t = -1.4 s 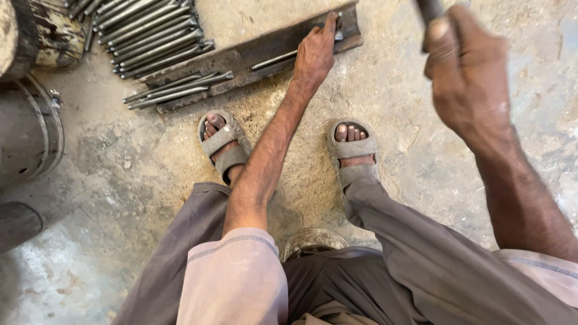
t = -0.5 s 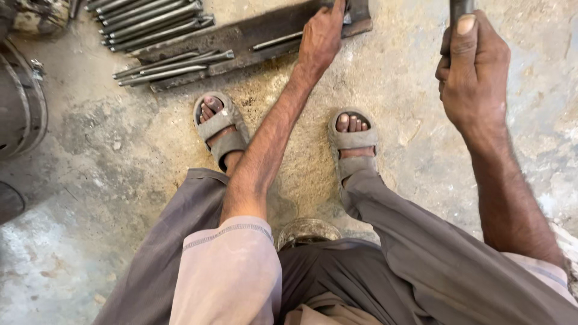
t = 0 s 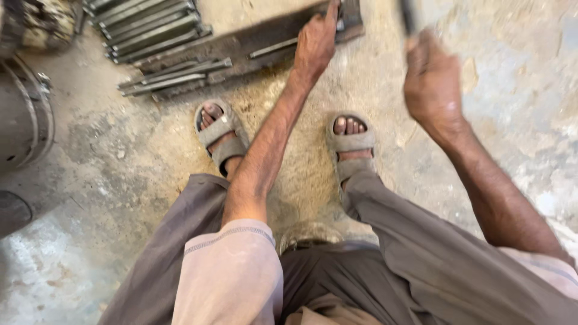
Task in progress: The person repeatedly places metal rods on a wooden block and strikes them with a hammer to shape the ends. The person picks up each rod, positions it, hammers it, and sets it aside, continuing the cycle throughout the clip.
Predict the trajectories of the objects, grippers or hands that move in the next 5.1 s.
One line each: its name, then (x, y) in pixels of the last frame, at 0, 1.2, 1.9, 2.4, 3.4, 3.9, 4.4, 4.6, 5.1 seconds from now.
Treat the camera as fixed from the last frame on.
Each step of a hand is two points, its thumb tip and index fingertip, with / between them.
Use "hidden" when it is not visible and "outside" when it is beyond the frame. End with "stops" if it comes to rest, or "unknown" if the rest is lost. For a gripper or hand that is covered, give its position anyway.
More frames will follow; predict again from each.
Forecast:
cross-peen hammer: (408, 16) (409, 61) (390, 76) (417, 55) (392, 91) (379, 74) (373, 59) (424, 70) (383, 72)
short steel punch: hidden (320, 6) (341, 24) (341, 25) (378, 114) stops
steel rod with flattened end: (294, 42) (294, 42) (294, 42) (294, 42) (296, 44) (315, 61) stops
left hand: (325, 25)/outside (325, 12)/outside (331, 33)/(339, 10) (331, 30)/(339, 10) (299, 50)/(286, 31) (312, 68)/(304, 64) (313, 65)/(308, 72) (312, 68)/(309, 74) (316, 69)/(308, 60)
right hand: (417, 37)/(408, 58) (419, 95)/(406, 117) (403, 111)/(394, 124) (420, 93)/(405, 101) (398, 118)/(388, 136) (390, 95)/(388, 110) (389, 85)/(385, 99) (423, 101)/(404, 87) (392, 96)/(386, 109)

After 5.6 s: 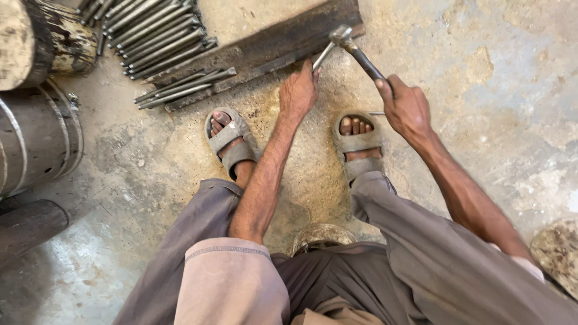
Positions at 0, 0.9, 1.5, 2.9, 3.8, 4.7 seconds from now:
cross-peen hammer: (364, 62) (366, 63) (393, 79) (388, 82) (384, 69) (355, 49)
steel rod with flattened end: (318, 63) (318, 62) (344, 79) (349, 84) (317, 80) (319, 68)
left hand: (317, 70)/(310, 64) (316, 71)/(310, 67) (342, 83)/(341, 101) (339, 88)/(340, 111) (313, 79)/(322, 87) (313, 72)/(321, 84)
right hand: (380, 83)/(387, 95) (379, 85)/(384, 96) (398, 107)/(410, 107) (388, 113)/(400, 111) (392, 93)/(391, 111) (373, 69)/(380, 86)

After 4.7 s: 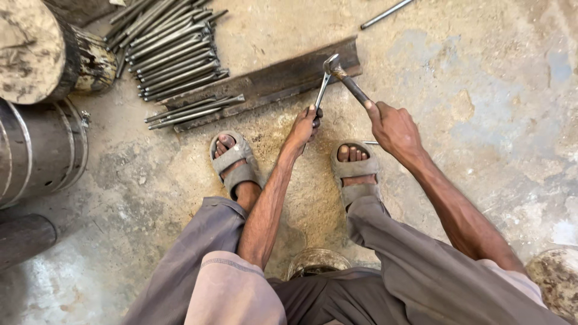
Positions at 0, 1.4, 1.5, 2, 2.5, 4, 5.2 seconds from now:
cross-peen hammer: (353, 88) (379, 120) (379, 122) (387, 121) (388, 121) (398, 116) (421, 112)
short steel punch: (371, 143) (371, 143) (371, 143) (371, 143) (371, 143) (371, 143) (326, 51)
steel rod with flattened end: (319, 102) (396, 10) (369, 16) hidden hidden hidden hidden
left hand: (313, 105)/(321, 116) (408, 20)/outside (414, 26)/outside (219, 30)/(209, 18) unknown
right hand: (369, 105)/(375, 120) (374, 148)/(386, 147) (374, 149)/(386, 148) (386, 143)/(400, 145) (385, 145)/(398, 149) (404, 135)/(418, 135) (428, 126)/(408, 135)

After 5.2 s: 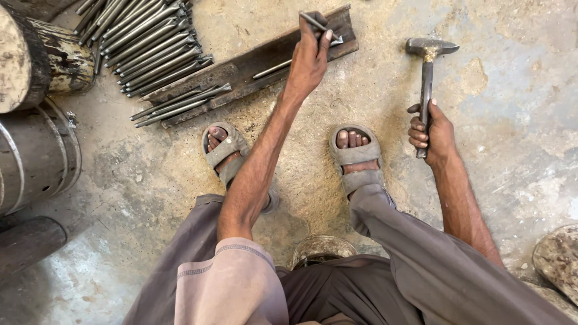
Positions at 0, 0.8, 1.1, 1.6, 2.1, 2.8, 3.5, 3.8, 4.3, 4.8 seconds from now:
short steel punch: (315, 23) (331, 25) (331, 27) (331, 26) (328, 27) (293, 50) (292, 47) (298, 45) (296, 46) (283, 49)
steel rod with flattened end: (294, 61) (294, 61) (294, 61) (294, 61) (294, 61) (304, 57) (302, 57) (307, 56) (306, 56) (296, 63)
left hand: (330, 32)/(321, 13) (337, 34)/(320, 7) (337, 35)/(323, 8) (338, 33)/(322, 7) (338, 32)/(320, 7) (295, 60)/(283, 45) (298, 60)/(281, 50) (304, 59)/(286, 42) (304, 58)/(285, 41) (291, 57)/(274, 47)

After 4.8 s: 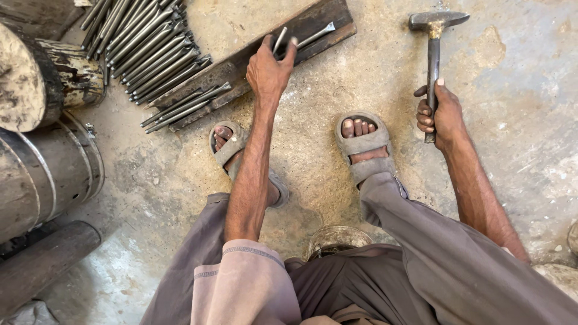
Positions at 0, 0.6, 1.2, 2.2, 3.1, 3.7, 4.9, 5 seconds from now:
cross-peen hammer: (433, 60) (433, 60) (433, 60) (433, 61) (435, 61) (420, 71) (412, 32) (439, 34)
short steel punch: (280, 40) (317, 19) (317, 23) (319, 26) (317, 26) (326, 27) (338, 16) (338, 17)
left hand: (290, 46)/(273, 38) (320, 34)/(314, 15) (322, 28)/(313, 15) (321, 33)/(316, 17) (321, 28)/(312, 9) (323, 27)/(325, 2) (326, 26)/outside (326, 27)/outside
right hand: (443, 79)/(419, 96) (442, 81)/(419, 96) (442, 80)/(419, 96) (443, 80)/(420, 97) (445, 81)/(422, 97) (419, 97)/(420, 105) (414, 75)/(418, 84) (419, 81)/(417, 79)

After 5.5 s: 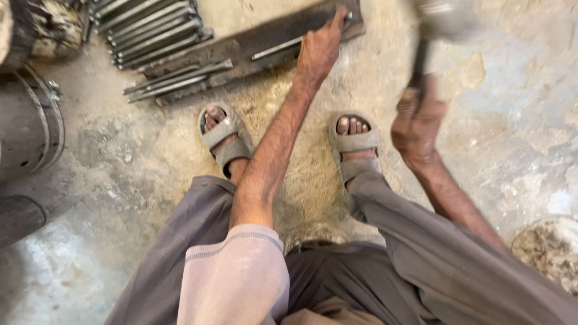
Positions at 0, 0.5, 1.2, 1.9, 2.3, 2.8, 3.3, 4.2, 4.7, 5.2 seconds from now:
cross-peen hammer: (423, 54) (384, 54) (443, 43) (424, 77) (399, 73) (400, 73) (379, 70) (375, 53) (433, 82) (392, 87)
short steel punch: (347, 16) hidden hidden (319, 18) (331, 24) (331, 21) hidden hidden (366, 65) (376, 64)
left hand: (331, 25)/outside (333, 24)/outside (331, 25)/outside (323, 22)/(320, 10) (329, 28)/(333, 14) (331, 24)/(332, 11) (329, 29)/(341, 5) (332, 22)/outside (360, 60)/(354, 44) (292, 51)/(280, 30)
right hand: (411, 87)/(408, 83) (405, 76)/(406, 80) (419, 82)/(416, 76) (424, 108)/(410, 125) (405, 106)/(395, 123) (405, 104)/(395, 123) (388, 99)/(386, 113) (395, 79)/(396, 84) (431, 110)/(416, 128) (399, 114)/(390, 131)

